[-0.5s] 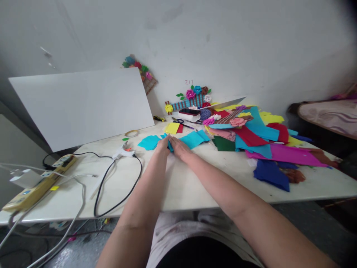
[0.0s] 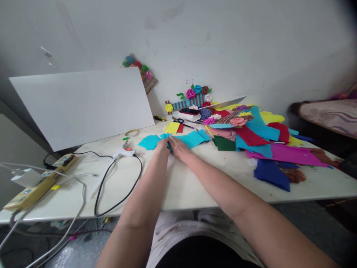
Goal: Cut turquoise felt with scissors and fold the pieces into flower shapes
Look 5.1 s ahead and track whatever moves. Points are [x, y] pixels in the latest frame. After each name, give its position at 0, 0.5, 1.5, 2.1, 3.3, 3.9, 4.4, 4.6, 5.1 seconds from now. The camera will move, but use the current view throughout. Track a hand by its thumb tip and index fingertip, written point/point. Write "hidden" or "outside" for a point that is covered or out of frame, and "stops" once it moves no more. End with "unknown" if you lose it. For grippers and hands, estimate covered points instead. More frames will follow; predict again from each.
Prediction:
turquoise felt strip: [184, 139] [178, 141] [183, 144] [185, 145] [187, 147] stops
left hand: [168, 134]/[167, 135] [167, 136]/[165, 135] [177, 136]/[180, 135] [177, 136]/[179, 135] [179, 141]/[181, 139] [180, 143]/[180, 143] [181, 144]/[181, 143] stops
right hand: [172, 147]/[167, 139] [175, 140]/[171, 133] [185, 129]/[181, 132] [187, 135]/[184, 137] [185, 136]/[187, 139] [183, 136]/[186, 138] [185, 132]/[187, 138] [184, 133]/[190, 139] [182, 137]/[184, 136]

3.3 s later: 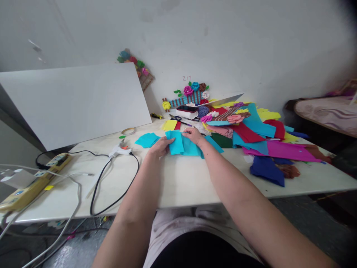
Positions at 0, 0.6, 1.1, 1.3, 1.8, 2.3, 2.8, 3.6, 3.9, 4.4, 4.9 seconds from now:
turquoise felt strip: [185, 145] [184, 146] [185, 146] [185, 146] [185, 146] [185, 146] [185, 146] [185, 145] [181, 140] [174, 135] [175, 135]
left hand: [176, 139]/[178, 137] [177, 140]/[177, 141] [179, 142]/[178, 140] [178, 142]/[177, 140] [179, 143]/[177, 140] [179, 143]/[176, 139] [179, 144]/[177, 144] [180, 144]/[173, 146] [176, 140]/[172, 142] [169, 135]/[165, 138] [168, 136]/[164, 139]
right hand: [182, 134]/[185, 136] [181, 134]/[183, 136] [182, 130]/[185, 136] [182, 131]/[188, 137] [180, 134]/[181, 134] [180, 135]/[182, 134] [179, 135]/[182, 135] [180, 134]/[182, 133] [186, 129]/[186, 129] [182, 138]/[189, 137] [190, 134]/[189, 130]

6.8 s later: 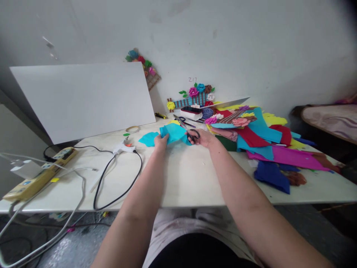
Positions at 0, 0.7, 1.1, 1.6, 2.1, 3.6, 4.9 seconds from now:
black-handled scissors: [188, 132] [191, 142] [186, 141] [183, 140] [181, 139] stops
right hand: [188, 131]/[186, 134] [190, 142]/[192, 147] [184, 141]/[186, 146] [179, 140]/[183, 146] [178, 140]/[182, 145] stops

